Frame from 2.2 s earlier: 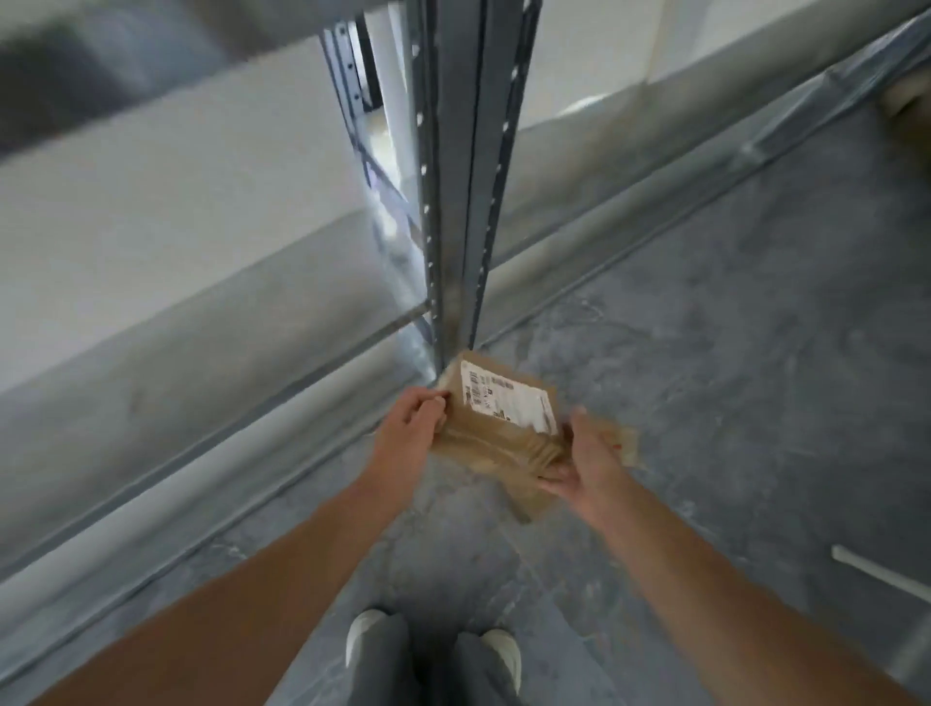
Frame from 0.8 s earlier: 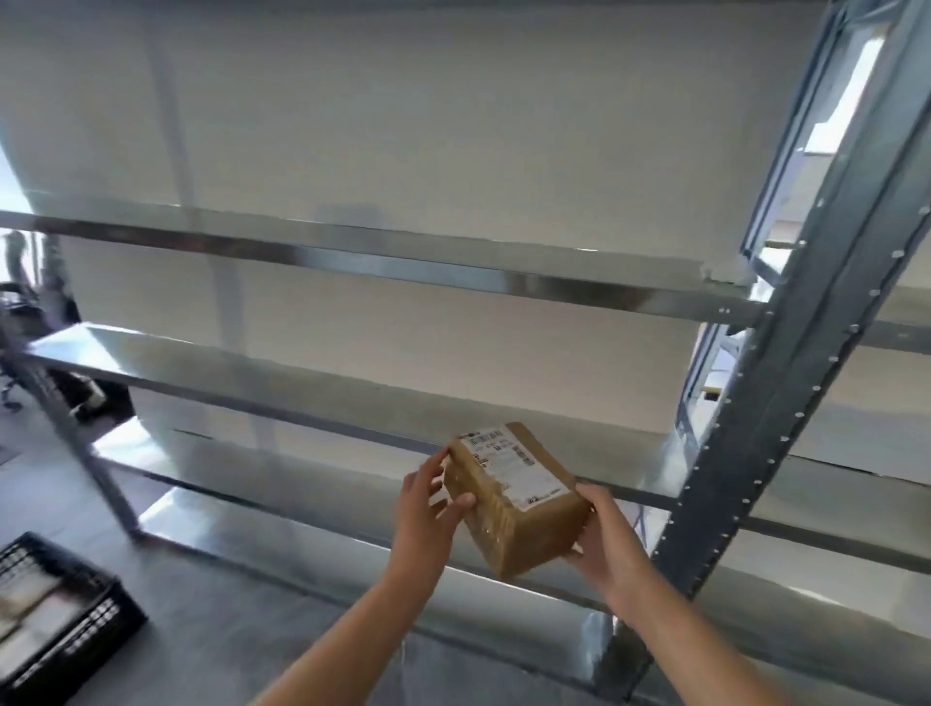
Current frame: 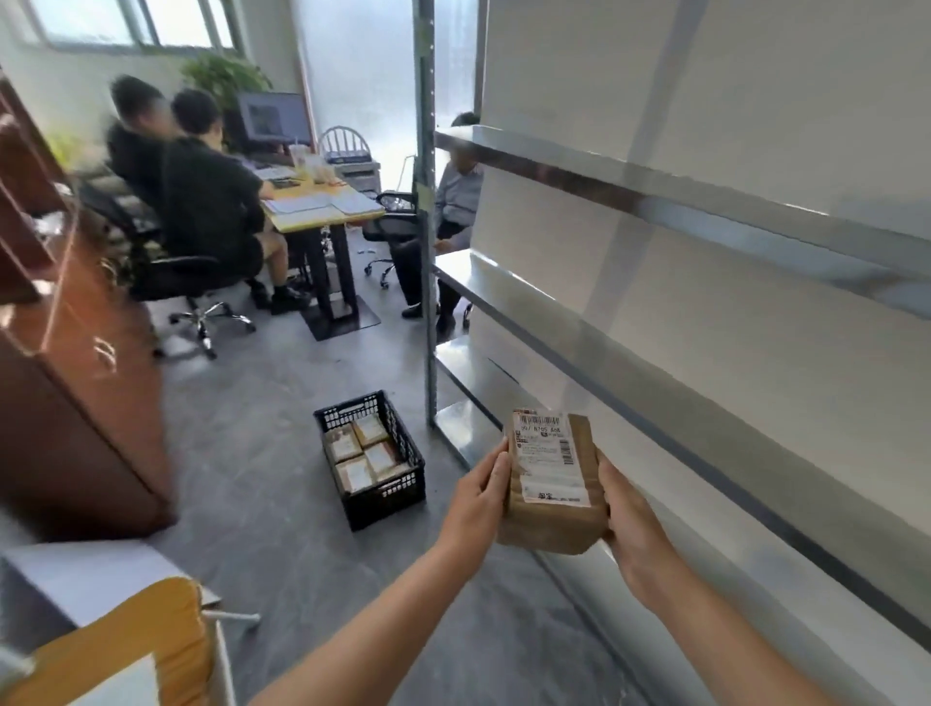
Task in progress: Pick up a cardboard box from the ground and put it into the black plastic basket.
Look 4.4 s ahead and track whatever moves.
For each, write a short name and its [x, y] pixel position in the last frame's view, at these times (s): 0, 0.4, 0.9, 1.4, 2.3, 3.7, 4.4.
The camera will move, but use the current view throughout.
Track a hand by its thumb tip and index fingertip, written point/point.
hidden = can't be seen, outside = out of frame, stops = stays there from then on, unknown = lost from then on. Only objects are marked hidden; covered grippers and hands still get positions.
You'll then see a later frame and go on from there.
cardboard box with long white shipping label: [551, 480] [452, 378] [375, 336] [343, 322] [351, 405] [326, 371] [326, 371]
left hand: [511, 456]/[516, 437] [423, 373]/[419, 366] [350, 335]/[347, 331] [323, 324]/[323, 326] [335, 405]/[337, 405] [328, 294]/[328, 299] [399, 277]/[405, 274]
right hand: [602, 456]/[566, 452] [480, 371]/[469, 357] [400, 335]/[391, 324] [363, 319]/[357, 315] [358, 398]/[360, 398] [357, 289]/[353, 292] [427, 298]/[439, 303]

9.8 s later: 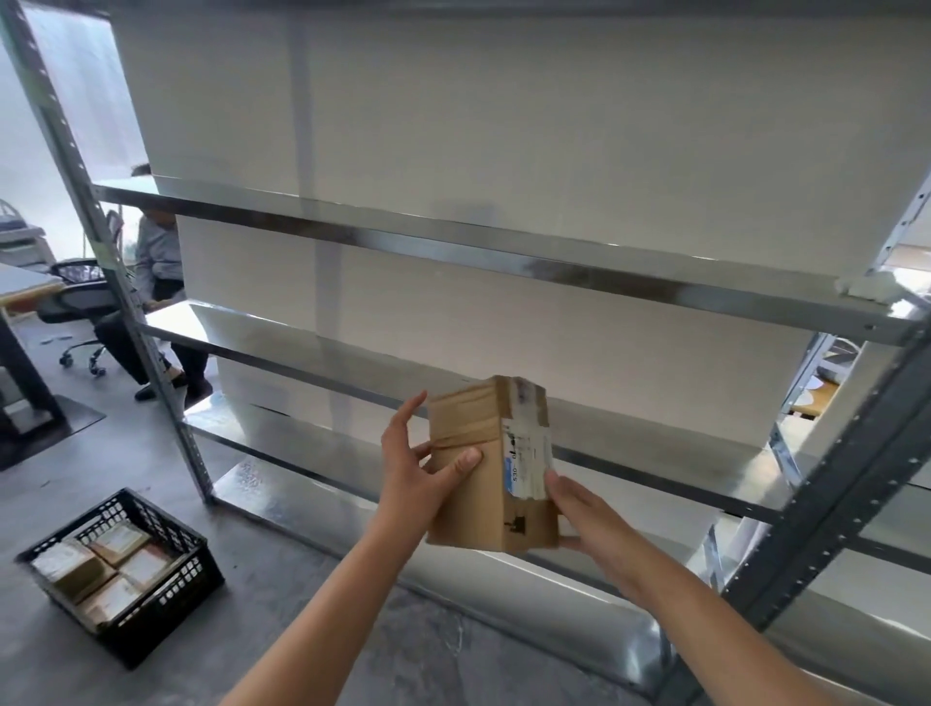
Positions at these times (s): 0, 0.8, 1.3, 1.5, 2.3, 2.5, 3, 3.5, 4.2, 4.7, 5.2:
cardboard box with white and purple tape: [492, 464] [471, 465] [475, 410] [438, 412] [74, 429] [48, 409] [28, 352] outside [82, 492] [92, 507] [97, 512]
left hand: [481, 451]/[434, 398] [419, 437]/[418, 417] [403, 421]/[408, 419] [367, 433]/[372, 429] outside/[8, 469] outside outside outside [49, 514]/[47, 516] [74, 528]/[70, 530] [79, 534]/[70, 539]
right hand: [545, 474]/[526, 485] [522, 470]/[533, 447] [515, 398]/[507, 390] [485, 391]/[469, 392] [149, 403]/[139, 398] [112, 390]/[101, 389] [75, 335]/[73, 337] [34, 360]/[33, 361] [111, 473]/[100, 472] [118, 492]/[121, 493] [118, 500]/[121, 500]

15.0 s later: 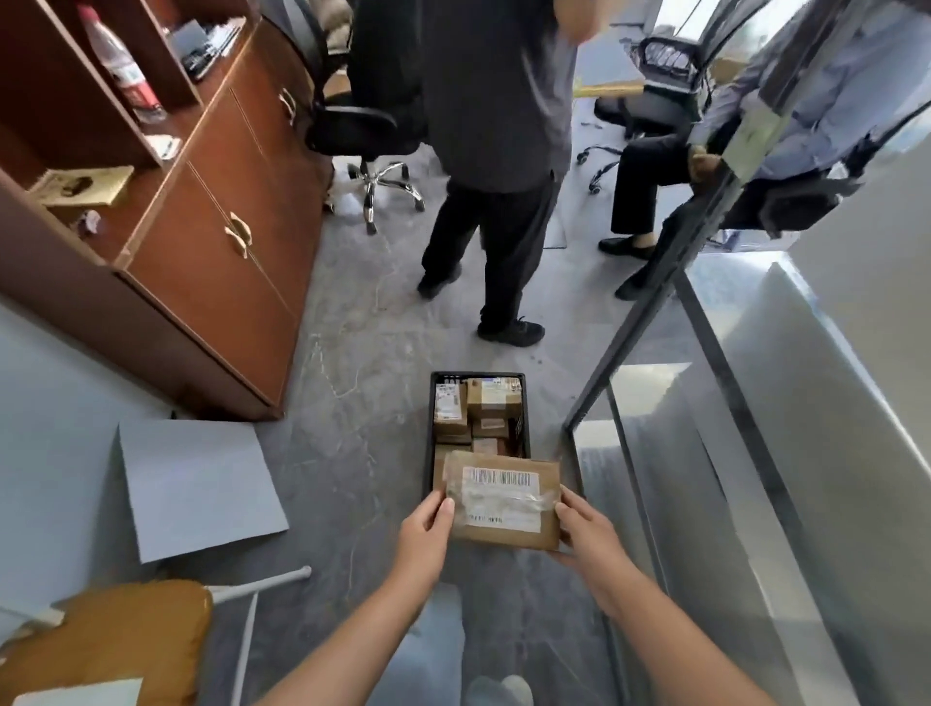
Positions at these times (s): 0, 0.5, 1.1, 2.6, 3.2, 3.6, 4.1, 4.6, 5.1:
cardboard box with red stripe and barcode label: [500, 499] [477, 405] [490, 414] [491, 421] [491, 421] hidden hidden hidden hidden
left hand: [450, 499]/[445, 483] [442, 407]/[442, 402] [471, 427]/[466, 411] [469, 353]/[473, 359] [613, 383]/[619, 368] outside unknown
right hand: [559, 507]/[547, 483] [515, 400]/[510, 385] [507, 413]/[501, 410] [524, 344]/[523, 345] [700, 453]/[700, 442] unknown

